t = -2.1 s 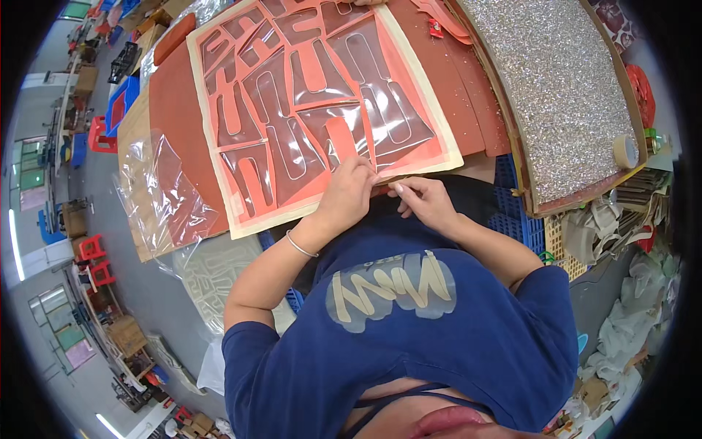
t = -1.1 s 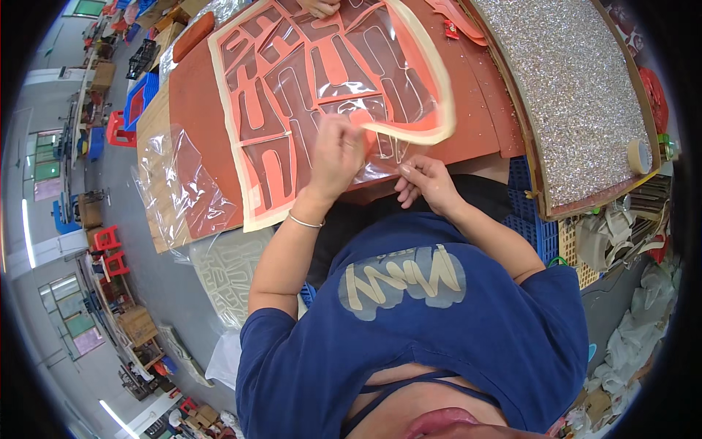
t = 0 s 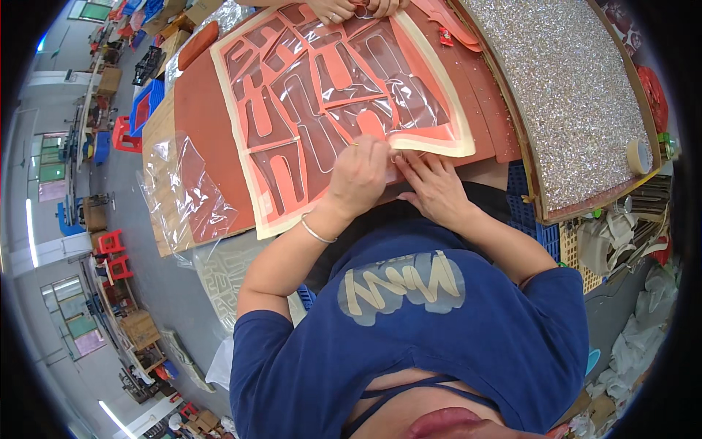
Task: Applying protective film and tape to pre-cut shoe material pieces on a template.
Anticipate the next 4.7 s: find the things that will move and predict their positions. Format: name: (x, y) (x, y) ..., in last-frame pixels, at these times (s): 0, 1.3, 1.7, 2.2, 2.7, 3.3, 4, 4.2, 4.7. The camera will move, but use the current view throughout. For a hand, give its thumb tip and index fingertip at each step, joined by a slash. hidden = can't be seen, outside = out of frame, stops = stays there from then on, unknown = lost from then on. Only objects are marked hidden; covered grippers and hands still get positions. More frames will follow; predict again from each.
left hand: (387, 158)/(386, 153) (375, 194)/(375, 171) (355, 197)/(360, 179) (354, 208)/(361, 189) (359, 212)/(363, 194) (372, 215)/(372, 189) (381, 216)/(370, 189) (382, 205)/(373, 182) (412, 185)/(419, 166)
right hand: (405, 195)/(403, 158) (409, 193)/(404, 165) (416, 193)/(407, 162) (420, 195)/(410, 163) (422, 194)/(410, 163) (427, 193)/(415, 163) (440, 164)/(443, 144) (503, 133)/(489, 127) (478, 139)/(479, 137)

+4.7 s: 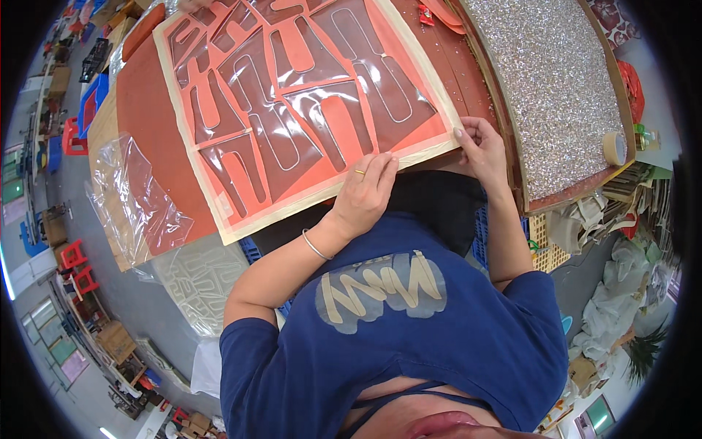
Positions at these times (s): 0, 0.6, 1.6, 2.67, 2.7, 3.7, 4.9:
short pink strip: (341, 128) (341, 128) (341, 128) (372, 182) (372, 179) (350, 124) hidden
left hand: (386, 179)/(394, 158) (391, 182)/(394, 165) (416, 194)/(416, 163) (363, 177)/(355, 163) (363, 173)/(354, 159) (366, 162)/(351, 156) (360, 210)/(359, 189)
right hand: (457, 128)/(457, 125) (457, 128)/(456, 124) (398, 90)/(389, 79) (405, 191)/(396, 191) (406, 192)/(396, 193) (343, 94)/(343, 89) (331, 139)/(318, 126)

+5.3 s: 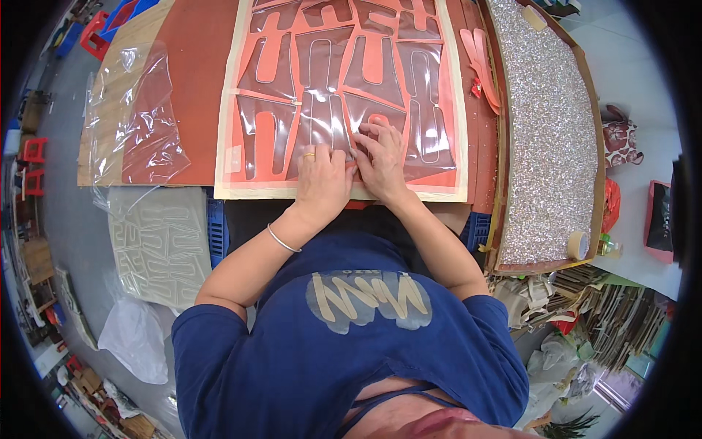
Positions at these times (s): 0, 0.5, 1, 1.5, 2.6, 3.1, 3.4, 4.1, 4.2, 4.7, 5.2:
short pink strip: (377, 123) (379, 124) (397, 137) stops
left hand: (349, 170)/(343, 159) (343, 169)/(334, 162) (348, 169)/(339, 167) (348, 165)/(342, 161) (329, 111)/(325, 89) (291, 148)/(263, 114) (295, 159)/(266, 119) (306, 217)/(302, 175) (297, 217)/(295, 177) (242, 192)/(223, 175) (274, 173)/(281, 168)
right hand: (357, 152)/(355, 138) (359, 155)/(356, 138) (364, 151)/(362, 135) (362, 152)/(359, 135) (341, 128)/(344, 94) (379, 104)/(377, 81) (452, 102)/(465, 78) (375, 216)/(371, 171) (391, 215)/(389, 175) (531, 170)/(538, 163) (503, 130)/(507, 117)

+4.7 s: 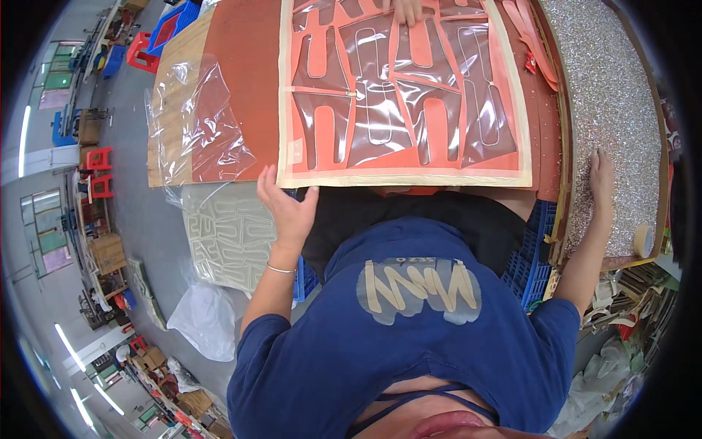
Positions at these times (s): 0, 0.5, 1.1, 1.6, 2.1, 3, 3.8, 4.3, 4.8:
pink cut-out template with clear film and taped border: (397, 75) (400, 68) (394, 61) (385, 55) stops
long pink strip: (533, 46) (533, 46) (536, 46) (464, 128) (477, 104) (467, 83) stops
left hand: (306, 185)/(286, 171) (334, 166)/(342, 160) (327, 148)/(338, 159) (453, 143)/(465, 150) (475, 128)/(470, 134) (469, 117)/(464, 139) (467, 119)/(464, 139) (469, 115)/(462, 135) (469, 128)/(459, 141)
right hand: (595, 151)/(601, 142) (561, 106)/(563, 92) (551, 77)/(557, 79) (460, 205)/(462, 189) (486, 43)/(484, 44) (463, 29)/(464, 32) (461, 29)/(461, 27) (480, 82)/(459, 69) (466, 118)/(461, 79)

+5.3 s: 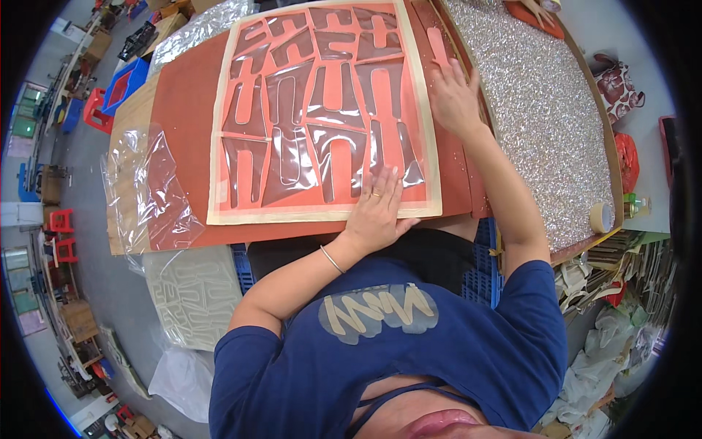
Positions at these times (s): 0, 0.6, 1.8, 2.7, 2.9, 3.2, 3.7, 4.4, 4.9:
long pink strip: (441, 59) (350, 159) (288, 128) (286, 130) (285, 129) (281, 129) (285, 132) (292, 130) (292, 130)
left hand: (414, 219)/(399, 180) (355, 173)/(366, 172) (290, 161)/(298, 184) (289, 162)/(298, 180) (290, 164)/(298, 179) (289, 161)/(296, 178) (252, 153)/(264, 162) (324, 201)/(301, 175) (317, 191)/(298, 166)
right hand: (432, 96)/(430, 88) (384, 209)/(379, 184) (299, 77)/(305, 80) (294, 81)/(302, 75) (297, 76)/(301, 71) (304, 136)/(293, 125) (298, 150)/(292, 124) (278, 109)/(288, 82) (337, 86)/(347, 69)

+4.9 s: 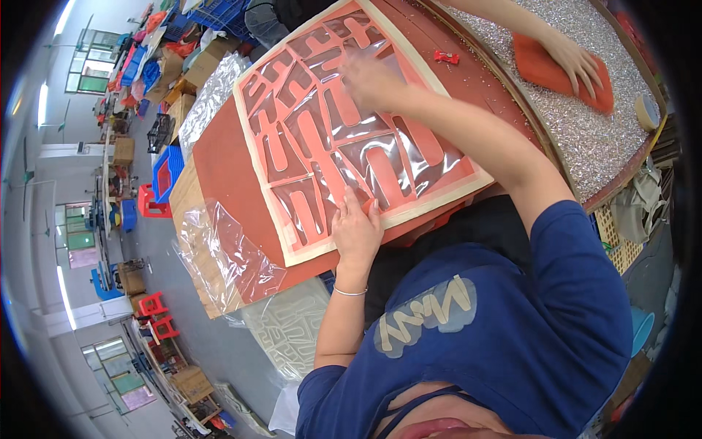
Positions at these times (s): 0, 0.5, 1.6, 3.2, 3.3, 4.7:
pink cut-out template with clear film and taped border: (338, 130) (338, 130) (333, 122) (544, 24) (549, 30) (529, 34)
roll of masking tape: (647, 111) (647, 111) (647, 111) (647, 111) (647, 111) (591, 71)
left hand: (373, 204)/(347, 189) (369, 208)/(345, 193) (281, 244)/(270, 245) (611, 107)/(598, 91) (606, 108)/(593, 92) (556, 106)/(545, 61)
right hand: (347, 102)/(348, 82) (373, 86)/(372, 57) (588, 72)/(593, 61) (627, 107)/(619, 95) (634, 95)/(623, 86) (591, 70)/(595, 59)

